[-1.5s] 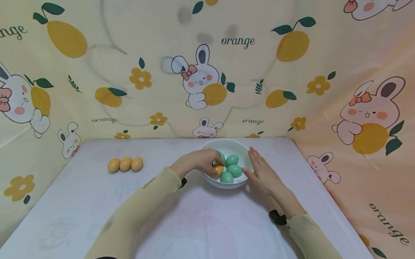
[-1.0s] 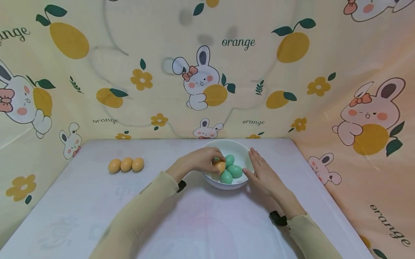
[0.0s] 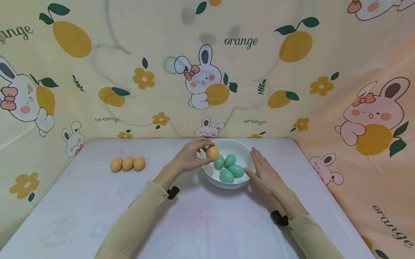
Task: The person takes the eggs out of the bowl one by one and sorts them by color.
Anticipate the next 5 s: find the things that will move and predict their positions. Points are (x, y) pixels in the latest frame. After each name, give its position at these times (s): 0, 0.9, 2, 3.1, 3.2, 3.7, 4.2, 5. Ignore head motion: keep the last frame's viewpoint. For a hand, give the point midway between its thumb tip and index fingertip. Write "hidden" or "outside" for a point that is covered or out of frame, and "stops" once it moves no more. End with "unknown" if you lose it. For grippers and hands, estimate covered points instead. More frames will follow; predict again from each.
orange-brown egg: (212, 153) (184, 152) (157, 158) (150, 162) stops
left hand: (218, 153) (190, 152) (163, 158) (157, 160) (157, 160) (158, 158) (170, 152) (198, 148)

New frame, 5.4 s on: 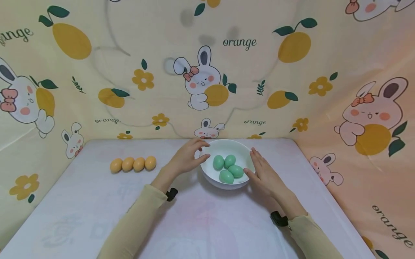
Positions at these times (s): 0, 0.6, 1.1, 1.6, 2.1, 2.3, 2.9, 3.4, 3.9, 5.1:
mint green egg: (218, 163) (218, 163) (218, 163) (219, 162) (219, 162) (219, 162) (222, 159) (218, 155) (203, 157) (157, 176)
left hand: (213, 151) (226, 154) (226, 158) (226, 162) (225, 162) (225, 162) (227, 160) (223, 155) (208, 158) (163, 177)

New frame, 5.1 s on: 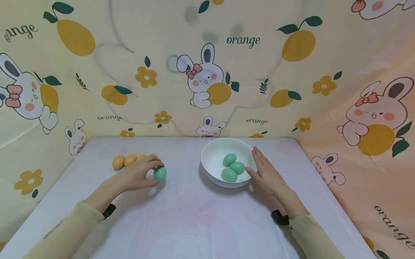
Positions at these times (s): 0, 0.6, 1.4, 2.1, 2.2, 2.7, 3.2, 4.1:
mint green egg: (160, 173) (133, 179) (110, 185) (109, 185) (109, 185) (116, 186) stops
left hand: (165, 174) (139, 180) (118, 185) (117, 185) (117, 184) (125, 175) (154, 161) (207, 154)

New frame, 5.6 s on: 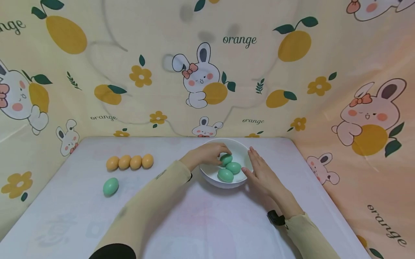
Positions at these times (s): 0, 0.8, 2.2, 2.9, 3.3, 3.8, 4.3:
mint green egg: (226, 160) (226, 160) (222, 153) (204, 159) (189, 164) (168, 171) (147, 179)
left hand: (231, 160) (231, 161) (227, 154) (209, 160) (195, 165) (174, 172) (152, 179)

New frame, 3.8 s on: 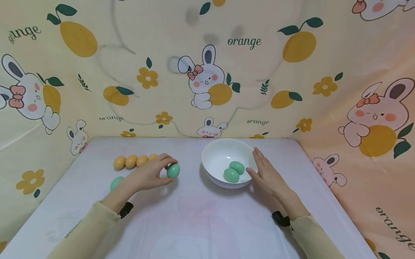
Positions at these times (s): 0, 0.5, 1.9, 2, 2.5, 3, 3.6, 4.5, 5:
mint green egg: (173, 170) (152, 178) (130, 185) stops
left hand: (179, 172) (158, 178) (137, 186) (137, 186) (138, 184) (151, 171) (183, 160) (231, 160) (242, 164)

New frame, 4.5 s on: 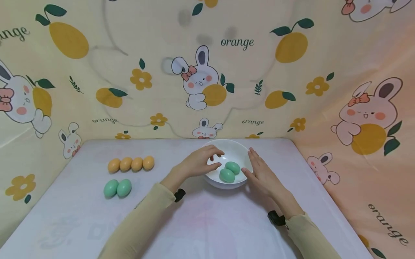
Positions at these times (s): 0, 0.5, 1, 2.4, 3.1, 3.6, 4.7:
mint green egg: (233, 168) (233, 168) (234, 169) (233, 165) (223, 160) (206, 163) (161, 174)
left hand: (226, 160) (237, 164) (242, 168) (242, 165) (231, 159) (214, 163) (169, 175)

